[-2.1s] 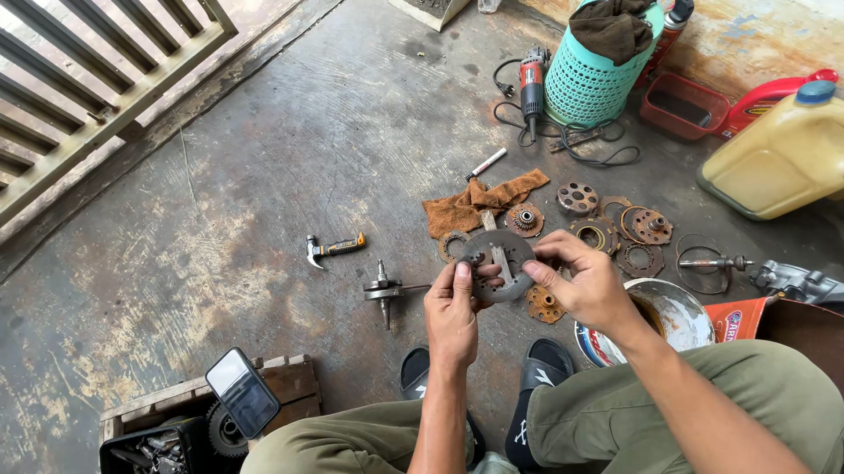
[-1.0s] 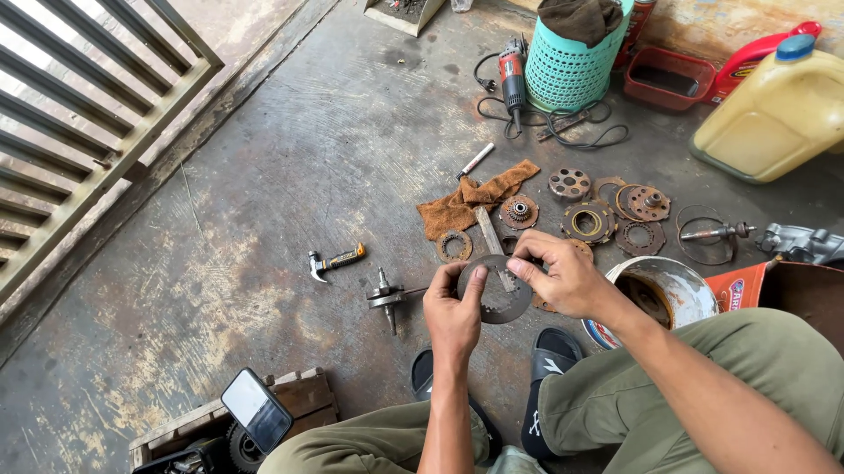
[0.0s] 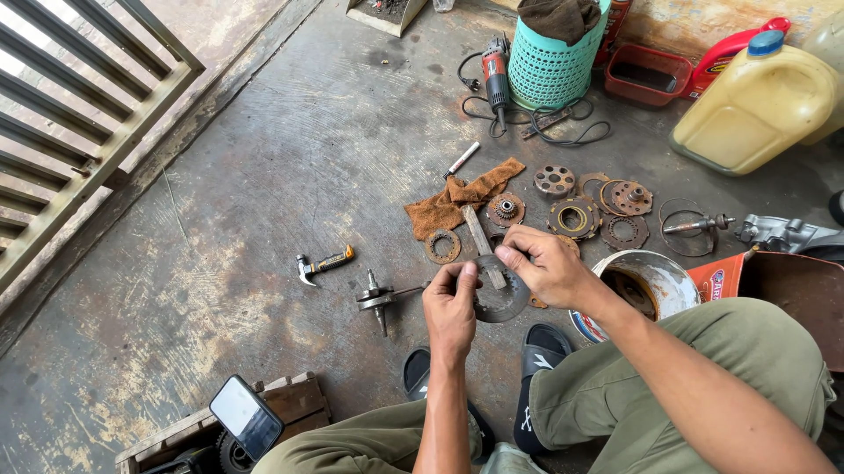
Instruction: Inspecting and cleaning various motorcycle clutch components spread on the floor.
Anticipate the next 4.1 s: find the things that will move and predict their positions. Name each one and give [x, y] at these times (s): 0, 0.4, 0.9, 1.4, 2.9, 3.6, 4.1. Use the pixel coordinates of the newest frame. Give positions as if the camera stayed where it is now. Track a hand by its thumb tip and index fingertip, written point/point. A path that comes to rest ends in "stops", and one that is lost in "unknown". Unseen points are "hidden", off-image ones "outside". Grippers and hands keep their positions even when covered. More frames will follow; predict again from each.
steel clutch plate with inner teeth: [494, 288] [481, 274] [456, 283] [471, 290] [493, 307] [490, 313] [471, 292]
folded gray sandpaper piece: [520, 255] [520, 256] [508, 261] [496, 267] [490, 267] [493, 278] [504, 263]
left hand: [473, 264]/[479, 273] [441, 263]/[455, 252] [396, 285]/[445, 240] [419, 279]/[463, 239] [478, 276]/[484, 268] [471, 277]/[478, 273] [424, 263]/[466, 244]
right hand: [502, 250]/[514, 273] [500, 258]/[508, 268] [494, 289]/[478, 287] [506, 272]/[504, 236] [495, 269]/[478, 245] [510, 281]/[511, 279] [521, 262]/[519, 246]

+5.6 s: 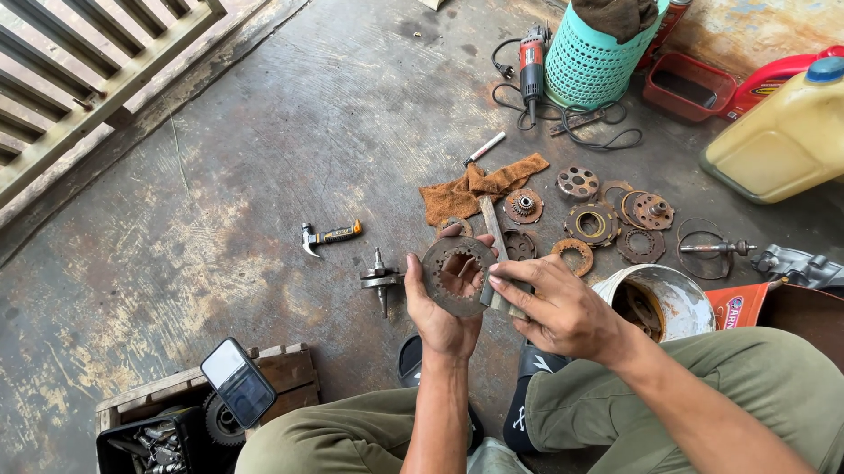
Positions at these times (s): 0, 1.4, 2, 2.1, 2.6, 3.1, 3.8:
left hand: [404, 257]/[453, 230] [401, 266]/[442, 235] [399, 270]/[438, 236] [401, 270]/[439, 237] [403, 270]/[440, 238] [399, 274]/[433, 238] [397, 276]/[437, 240]
right hand: [509, 306]/[489, 281] [501, 305]/[478, 306] [495, 308]/[477, 302] [497, 321]/[467, 316] [493, 321]/[465, 312] [492, 314]/[466, 305] [494, 342]/[465, 312]

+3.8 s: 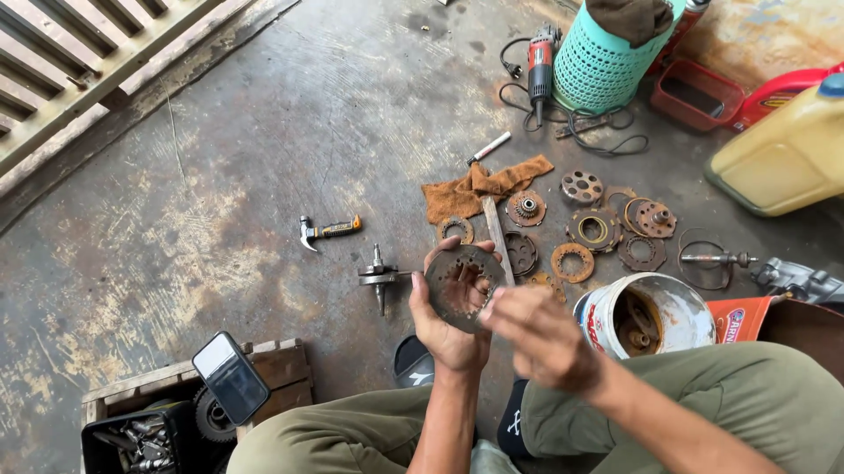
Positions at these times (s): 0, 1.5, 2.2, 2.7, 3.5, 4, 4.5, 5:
steel clutch plate with inner teeth: [466, 287] [469, 285] [474, 271] [480, 264] [504, 275] [511, 275] stops
folded gray sandpaper piece: hidden hidden [533, 287] [535, 273] [558, 258] [578, 263] [568, 257] [568, 260]
left hand: [411, 275]/[453, 240] [411, 279]/[453, 229] [441, 272]/[458, 230] [459, 263]/[463, 229] [472, 269]/[496, 250] [477, 269]/[501, 250] [483, 267]/[501, 239] [493, 268]/[507, 242]
right hand: [511, 348]/[480, 316] [546, 287]/[536, 280] [518, 303]/[506, 278] [522, 285]/[511, 256] [540, 275]/[562, 234] [565, 264]/[552, 259] [552, 270]/[561, 259] [550, 274]/[558, 228]

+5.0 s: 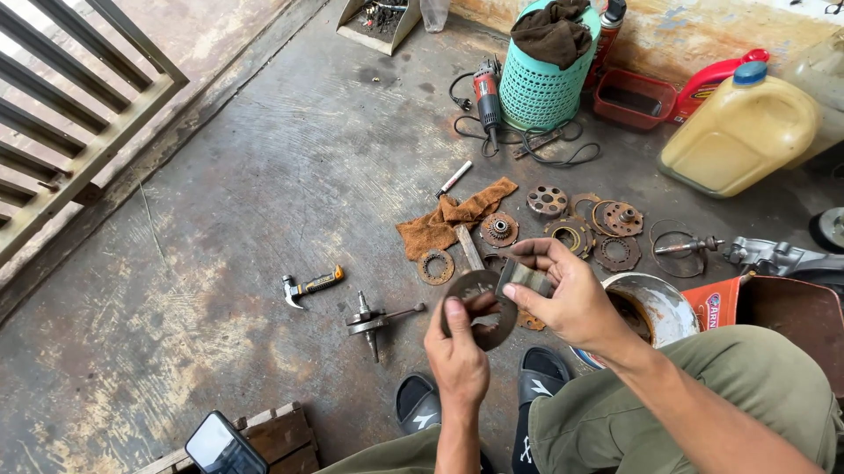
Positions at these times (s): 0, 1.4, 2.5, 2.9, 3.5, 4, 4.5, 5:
steel clutch plate with inner teeth: [477, 309] [439, 312] [451, 330] [449, 326] [449, 314] [448, 321] stops
folded gray sandpaper piece: [526, 280] [497, 320] hidden hidden [496, 357] hidden hidden hidden
left hand: [456, 302]/[467, 274] [413, 323]/[400, 270] [406, 327]/[441, 280] [405, 321]/[440, 274] [391, 310]/[422, 258] [397, 311]/[433, 274] [394, 310]/[424, 276] [391, 314]/[422, 278]
right hand: [513, 297]/[512, 252] [492, 335]/[483, 316] [504, 332]/[480, 324] [499, 358]/[475, 346] [488, 367]/[466, 353] [501, 339]/[472, 338] [506, 334]/[472, 336] [504, 373]/[473, 339]

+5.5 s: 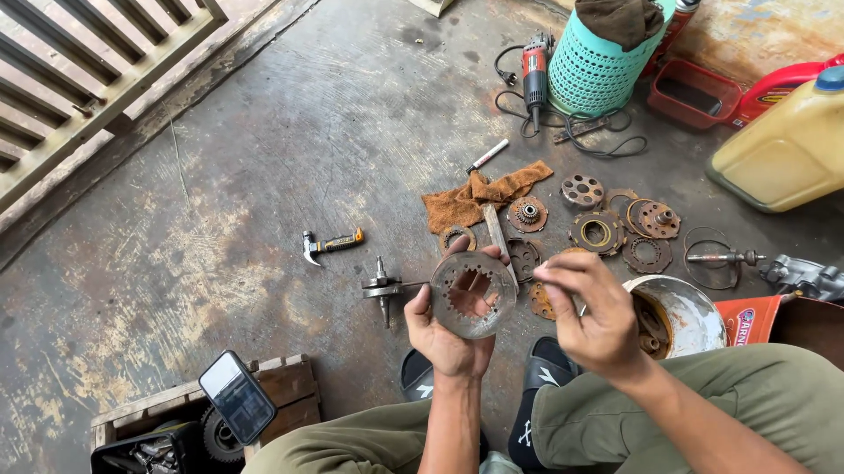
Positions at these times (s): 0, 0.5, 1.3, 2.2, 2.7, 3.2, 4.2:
steel clutch plate with inner teeth: [472, 294] [468, 288] [459, 287] [452, 289] [455, 291] stops
folded gray sandpaper piece: hidden [537, 309] [506, 331] [509, 334] hidden hidden hidden
left hand: [420, 289]/[466, 238] [416, 277]/[459, 230] [416, 287]/[444, 242] [401, 294]/[425, 253] [404, 291]/[432, 258] [401, 288]/[433, 253] [404, 281]/[445, 245]
right hand: [549, 283]/[536, 276] [516, 316]/[506, 306] [491, 339]/[476, 328] [493, 343]/[478, 331] [503, 336]/[479, 332] [499, 328]/[478, 328] [510, 314]/[489, 305]

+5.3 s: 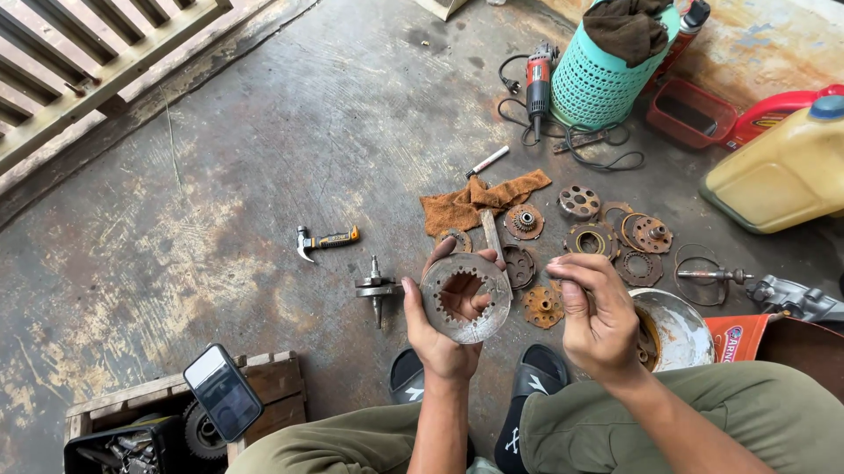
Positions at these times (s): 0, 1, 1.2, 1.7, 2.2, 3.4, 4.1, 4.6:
left hand: [401, 281]/[448, 241] [425, 285]/[465, 252] [422, 286]/[463, 251] [414, 288]/[449, 247] [409, 294]/[433, 253] [415, 298]/[447, 258] [421, 299]/[452, 260] [420, 298]/[454, 261]
right hand: [567, 280]/[548, 273] [513, 340]/[494, 325] [517, 339]/[489, 328] [501, 334]/[485, 319] [494, 326]/[480, 312] [510, 325]/[489, 318] [505, 341]/[479, 335] [505, 357]/[481, 347]

